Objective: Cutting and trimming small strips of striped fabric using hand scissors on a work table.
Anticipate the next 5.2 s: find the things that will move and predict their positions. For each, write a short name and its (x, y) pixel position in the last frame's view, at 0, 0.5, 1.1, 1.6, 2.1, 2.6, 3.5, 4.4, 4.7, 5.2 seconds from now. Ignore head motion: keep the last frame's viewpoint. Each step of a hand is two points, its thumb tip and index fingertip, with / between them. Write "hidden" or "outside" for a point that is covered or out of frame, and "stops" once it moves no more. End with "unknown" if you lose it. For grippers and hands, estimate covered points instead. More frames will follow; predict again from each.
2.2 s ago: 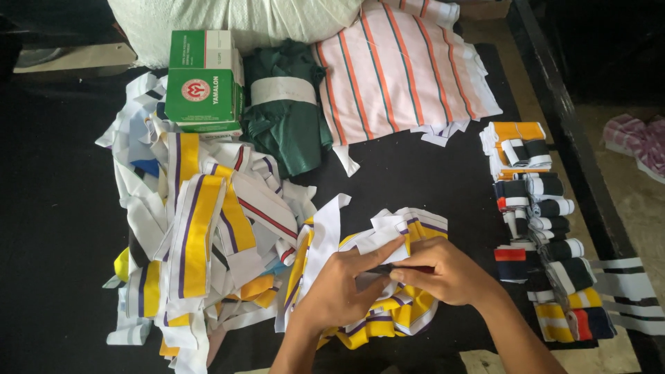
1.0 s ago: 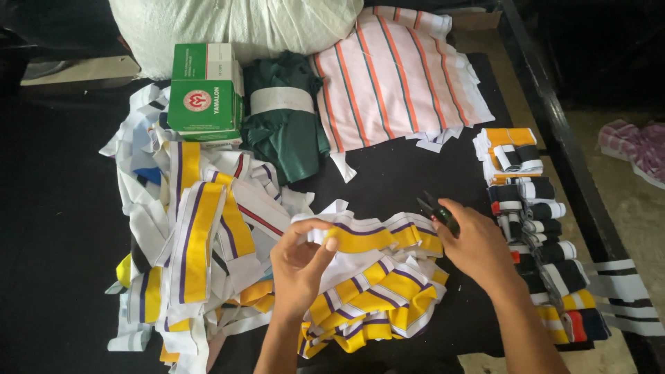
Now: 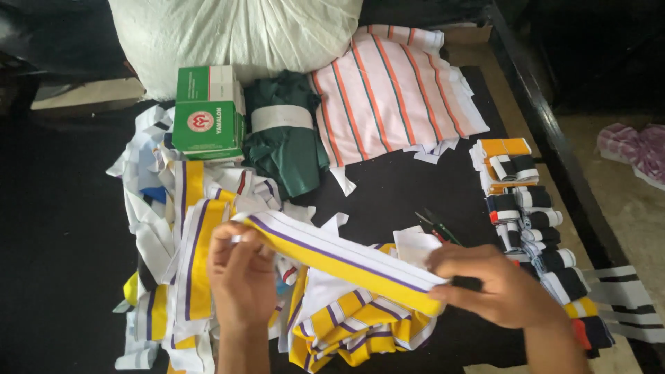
yellow, purple and white fabric strip: (341, 262) (395, 233) (410, 189) (404, 204) (410, 218) (416, 228) (392, 134) (268, 165) (288, 178) (402, 246)
left hand: (255, 238)/(246, 233) (307, 241)/(310, 223) (396, 266)/(397, 225) (383, 268)/(346, 215) (439, 321)/(402, 323) (428, 276)/(428, 266) (407, 131)/(409, 89) (161, 66)/(155, 53) (204, 73)/(217, 74) (385, 252)/(393, 266)
right hand: (435, 295)/(423, 289) (480, 265)/(466, 227) (443, 241)/(432, 221) (446, 178)/(440, 141) (438, 195)/(437, 153) (434, 241)/(421, 191) (374, 243)/(369, 231) (400, 305)/(386, 274) (400, 298)/(388, 285) (423, 273)/(398, 256)

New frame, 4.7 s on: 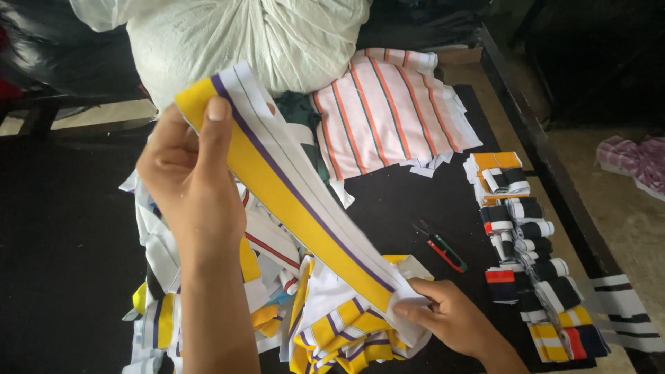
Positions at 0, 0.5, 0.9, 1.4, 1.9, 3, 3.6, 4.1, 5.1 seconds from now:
yellow, purple and white fabric strip: (289, 192) (395, 255) (386, 280) (339, 299) (289, 300) (207, 277) stops
large yellow striped fabric piece: (351, 320) (351, 320) (351, 320) (351, 320) (351, 320) (351, 320) (352, 296) (353, 298) (360, 302)
left hand: (216, 105)/(227, 104) (375, 258)/(383, 271) (392, 343)/(389, 329) (325, 289)/(321, 276) (273, 253)/(240, 249) (302, 265)/(315, 257) (400, 299)/(395, 253) (343, 261)/(342, 261) (374, 282)/(374, 293)
right hand: (397, 306)/(387, 295) (417, 282)/(395, 266) (403, 277)/(390, 265) (367, 330)/(359, 285) (310, 347)/(297, 338) (333, 322)/(325, 319) (418, 289)/(410, 283) (391, 300)/(388, 286) (392, 305)/(378, 273)

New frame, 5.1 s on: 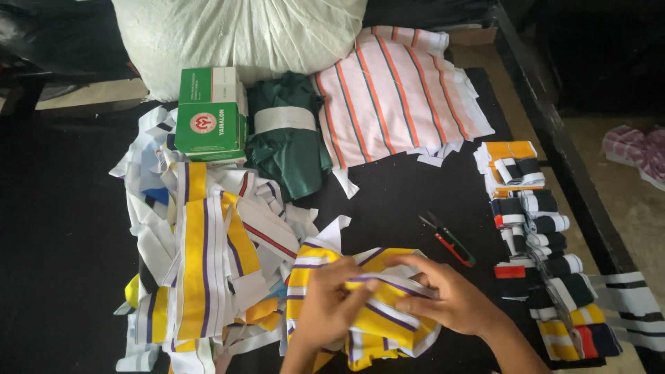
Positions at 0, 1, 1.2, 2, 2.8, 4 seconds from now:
large yellow striped fabric piece: (369, 309) (369, 304) (368, 303) (363, 296) (361, 291) (361, 298)
left hand: (379, 278)/(378, 289) (399, 295)/(394, 290) (340, 267)/(347, 288) (406, 297)/(403, 281) (305, 242)/(298, 236) (373, 273)/(388, 266)
right hand: (397, 301)/(382, 266) (405, 302)/(390, 299) (391, 314)/(397, 311) (398, 305)/(422, 308) (435, 267)/(429, 261) (417, 271)/(397, 239)

